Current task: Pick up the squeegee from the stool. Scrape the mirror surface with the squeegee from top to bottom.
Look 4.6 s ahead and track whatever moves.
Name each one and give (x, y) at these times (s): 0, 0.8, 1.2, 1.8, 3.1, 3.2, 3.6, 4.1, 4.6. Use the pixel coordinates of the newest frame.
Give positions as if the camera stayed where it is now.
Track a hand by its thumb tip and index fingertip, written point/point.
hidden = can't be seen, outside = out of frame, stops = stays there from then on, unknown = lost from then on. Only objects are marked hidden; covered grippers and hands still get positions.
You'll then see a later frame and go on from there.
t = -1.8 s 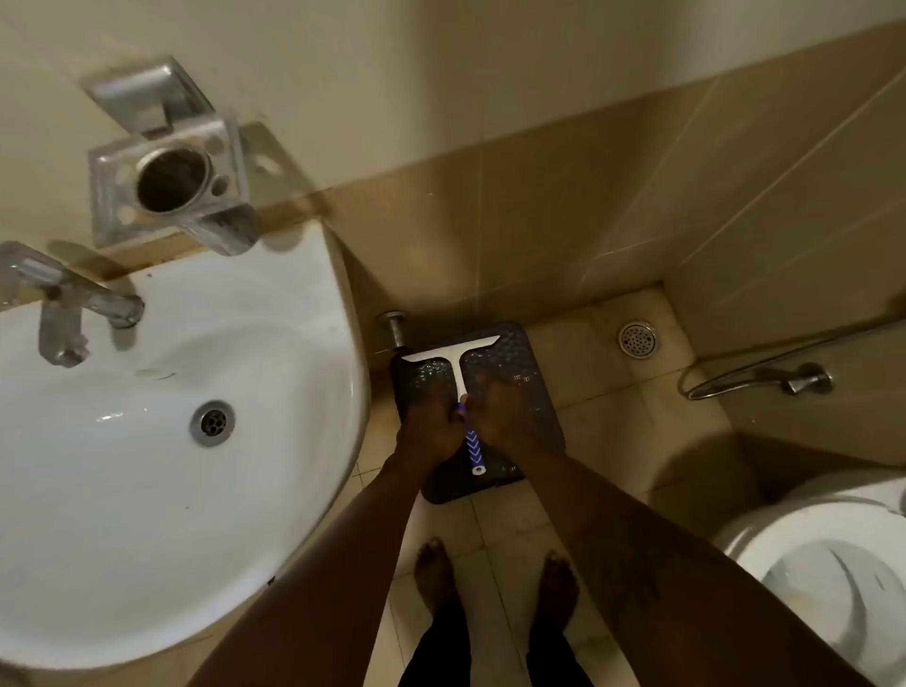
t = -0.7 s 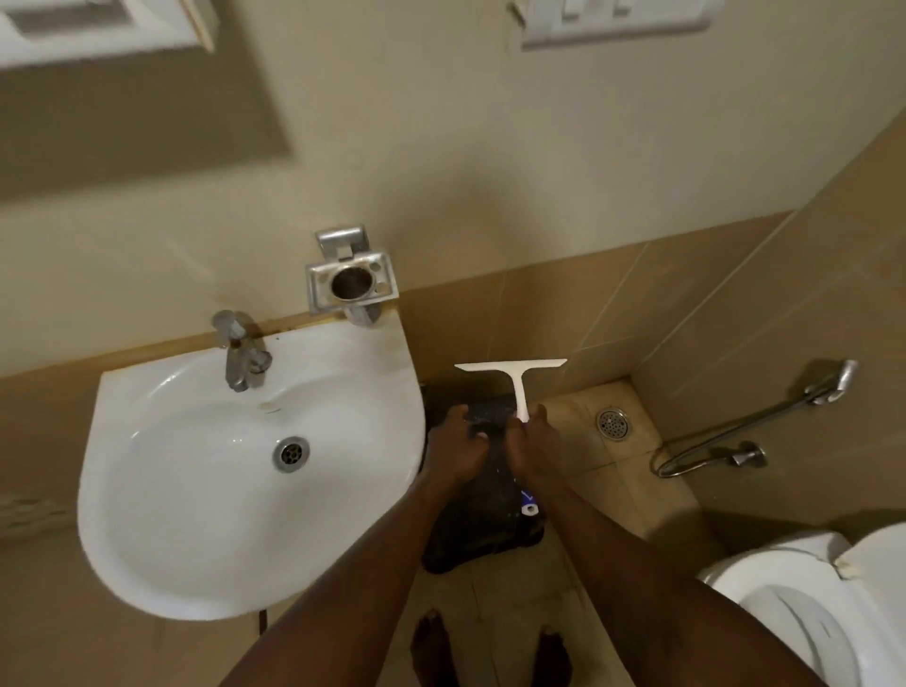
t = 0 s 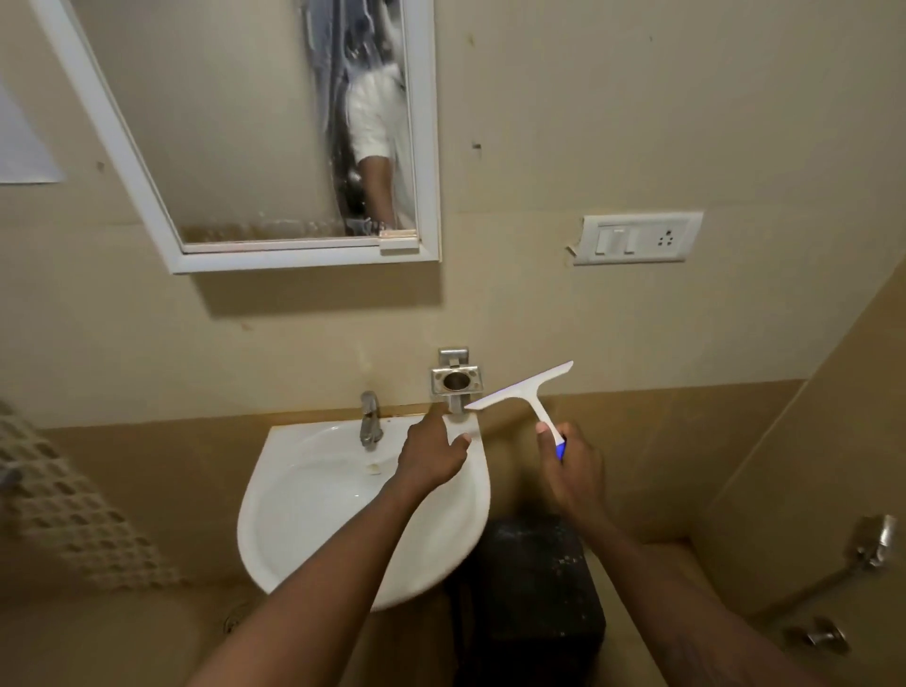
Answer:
white squeegee with blue grip: (545, 421) (327, 303) (197, 131) outside outside outside outside outside outside
left hand: (468, 434)/(442, 406) (197, 314)/(174, 284) (39, 160)/(25, 139) outside outside outside outside outside outside
right hand: (544, 426)/(549, 445) (330, 306)/(360, 338) (193, 129)/(249, 184) outside outside outside outside outside outside

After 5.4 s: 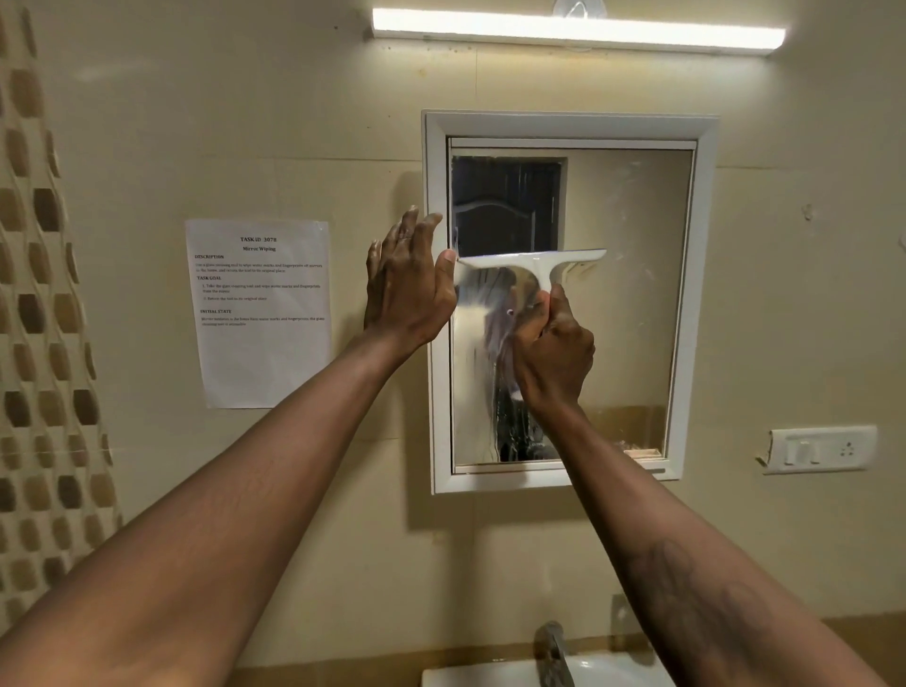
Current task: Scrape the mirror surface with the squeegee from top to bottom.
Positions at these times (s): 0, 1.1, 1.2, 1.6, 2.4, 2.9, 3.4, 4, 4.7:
white squeegee with blue grip: (545, 293) (538, 325) (539, 332) (541, 329) (534, 399) (531, 453) (528, 499) (551, 502) (624, 298)
left hand: (444, 255)/(434, 219) (449, 290)/(453, 242) (449, 295)/(452, 246) (441, 298)/(447, 252) (438, 357)/(442, 311) (446, 415)/(444, 371) (447, 453)/(449, 408) (442, 455)/(450, 407) (486, 288)/(482, 239)
right hand: (548, 295)/(552, 278) (531, 328)/(549, 312) (528, 335)/(548, 320) (540, 327)/(554, 309) (529, 409)/(544, 388) (529, 468)/(544, 442) (527, 508)/(539, 485) (554, 507)/(556, 491) (628, 288)/(615, 297)

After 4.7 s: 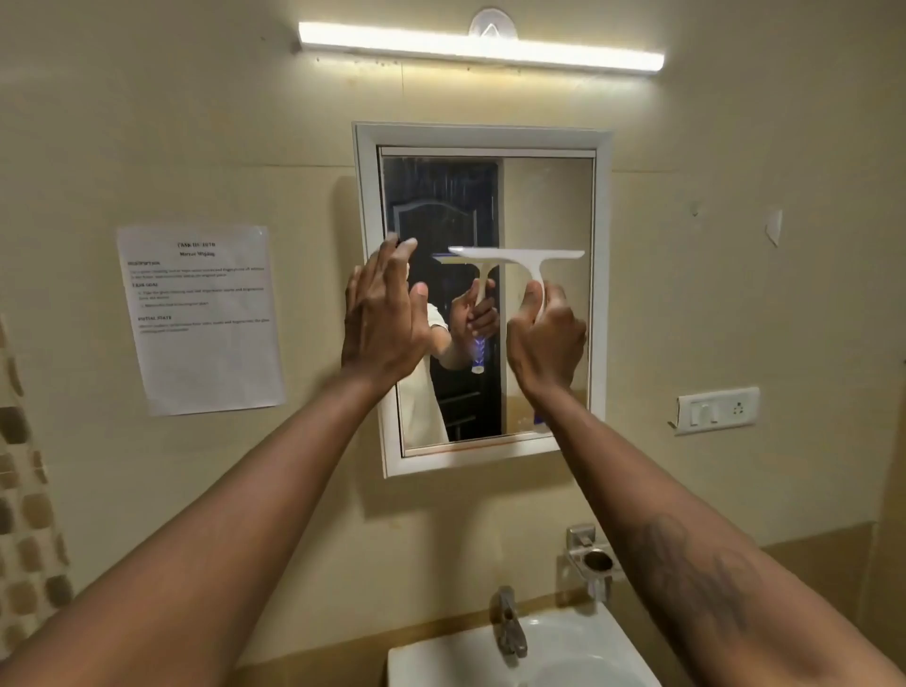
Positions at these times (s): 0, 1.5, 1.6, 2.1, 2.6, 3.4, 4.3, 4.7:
white squeegee with blue grip: (538, 288) (548, 215) (547, 222) (550, 275) (546, 273) (547, 306) (549, 376) (549, 374)
left hand: (419, 283)/(412, 240) (478, 210)/(471, 172) (477, 214)/(470, 177) (472, 250)/(467, 214) (482, 260)/(478, 224) (461, 286)/(450, 250) (443, 328)/(437, 299) (439, 336)/(433, 305)
right hand: (540, 279)/(532, 287) (548, 212)/(565, 191) (547, 220)/(563, 199) (546, 276)/(560, 251) (540, 274)/(557, 253) (543, 305)/(560, 283) (550, 386)/(562, 359) (548, 381)/(561, 354)

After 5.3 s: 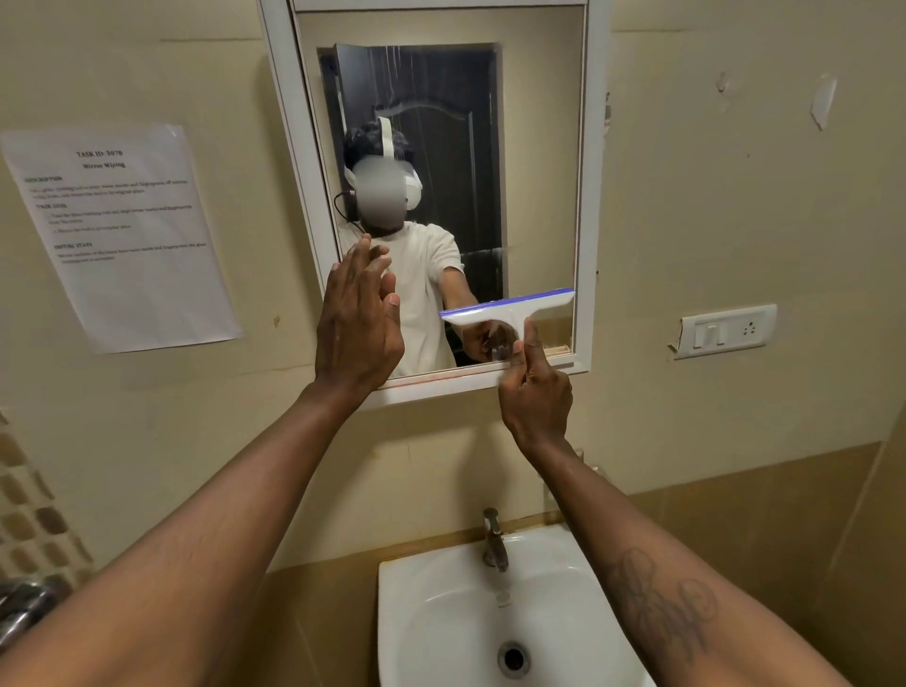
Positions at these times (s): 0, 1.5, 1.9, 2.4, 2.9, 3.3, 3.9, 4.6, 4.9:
white squeegee with blue grip: (521, 336) (528, 422) (523, 392) (414, 191) (380, 83) (375, 87) (375, 111) (394, 111) (455, 111)
left hand: (388, 297)/(381, 258) (390, 346)/(394, 309) (377, 319)/(380, 283) (325, 175)/(313, 125) (277, 66)/outside (290, 63)/outside (291, 90)/(266, 23) (313, 101)/(290, 39) (322, 95)/(297, 36)
right hand: (519, 352)/(537, 317) (531, 430)/(535, 400) (514, 390)/(516, 397) (421, 184)/(431, 197) (378, 77)/(415, 74) (371, 89)/(412, 91) (367, 116)/(413, 124) (391, 119)/(435, 127) (447, 113)/(503, 131)

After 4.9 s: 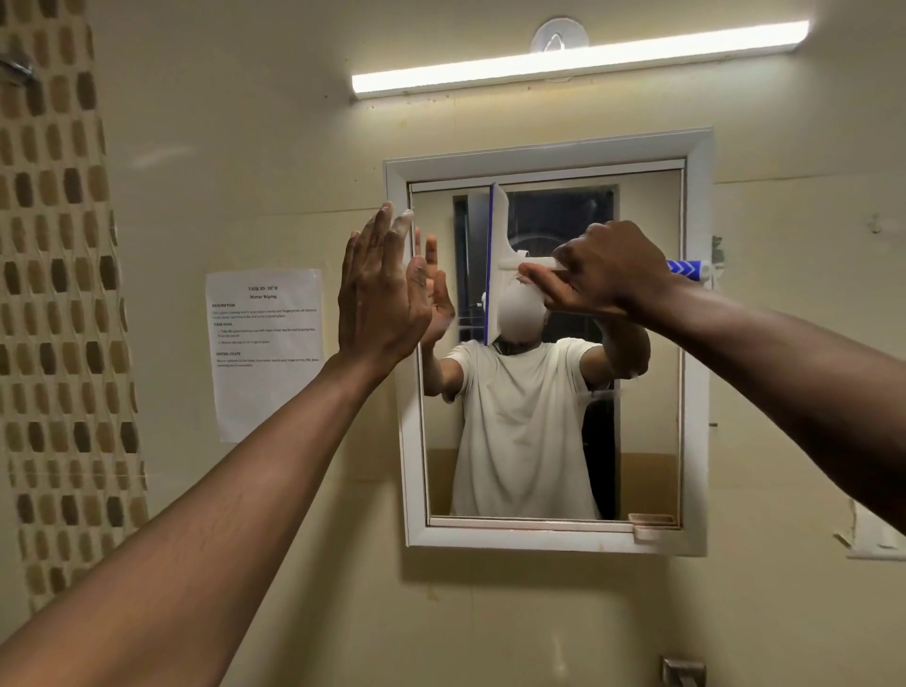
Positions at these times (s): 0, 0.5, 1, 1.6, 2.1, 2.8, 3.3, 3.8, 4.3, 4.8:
white squeegee with blue grip: (539, 265) (608, 265) (559, 266) (634, 261) (661, 262) (654, 283) (645, 375) (640, 272) (608, 267) (642, 273)
left hand: (416, 257)/(404, 214) (423, 269)/(408, 224) (457, 259)/(441, 213) (478, 262)/(460, 220) (504, 262)/(487, 213) (500, 273)/(485, 218) (499, 285)/(485, 225) (492, 267)/(474, 210) (474, 264)/(464, 218) (481, 264)/(472, 221)
right hand: (530, 268)/(590, 282) (597, 270)/(654, 282) (552, 270)/(608, 281) (624, 263)/(684, 282) (649, 259)/(705, 292) (642, 276)/(657, 330) (638, 366)/(652, 418) (621, 265)/(679, 298) (587, 268)/(653, 289) (625, 264)/(681, 304)

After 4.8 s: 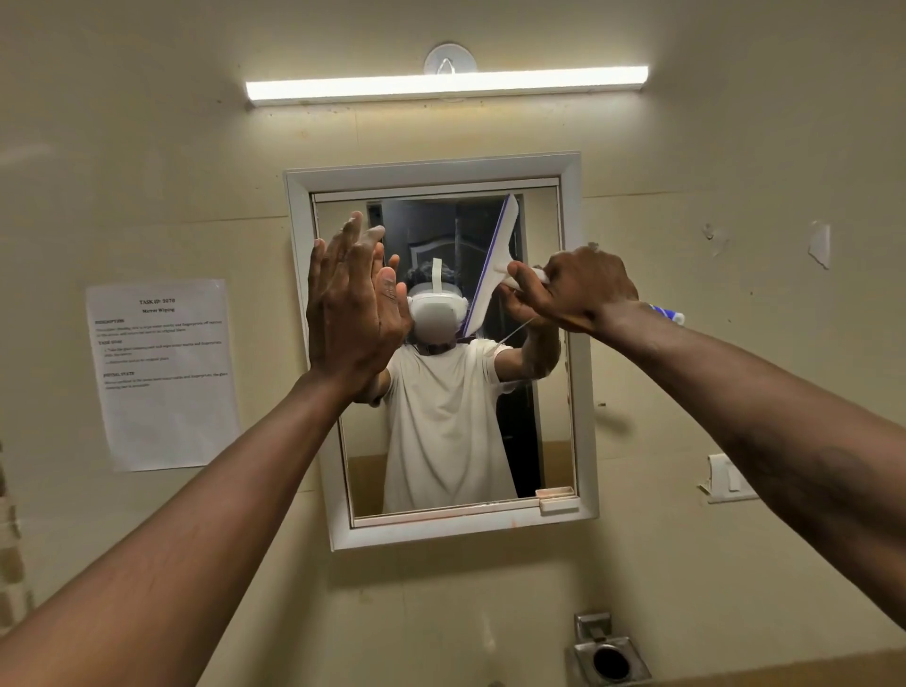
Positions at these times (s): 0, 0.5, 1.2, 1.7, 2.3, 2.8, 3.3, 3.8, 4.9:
white squeegee with blue grip: (528, 276) (504, 278) (460, 241) (456, 246) (456, 333) (456, 345) (404, 244) (405, 345) (398, 287)
left hand: (383, 272)/(373, 231) (371, 266)/(357, 227) (318, 273)/(312, 236) (306, 284)/(302, 249) (319, 305)/(316, 268) (321, 311)/(313, 271) (273, 303)/(264, 260) (283, 321)/(280, 284) (283, 336)/(280, 295)
right hand: (513, 269)/(561, 302) (505, 271)/(509, 290) (457, 240)/(469, 202) (444, 245)/(463, 209) (435, 336)/(463, 304) (432, 347)/(457, 312) (395, 250)/(414, 206) (388, 360)/(415, 321) (385, 291)/(403, 250)

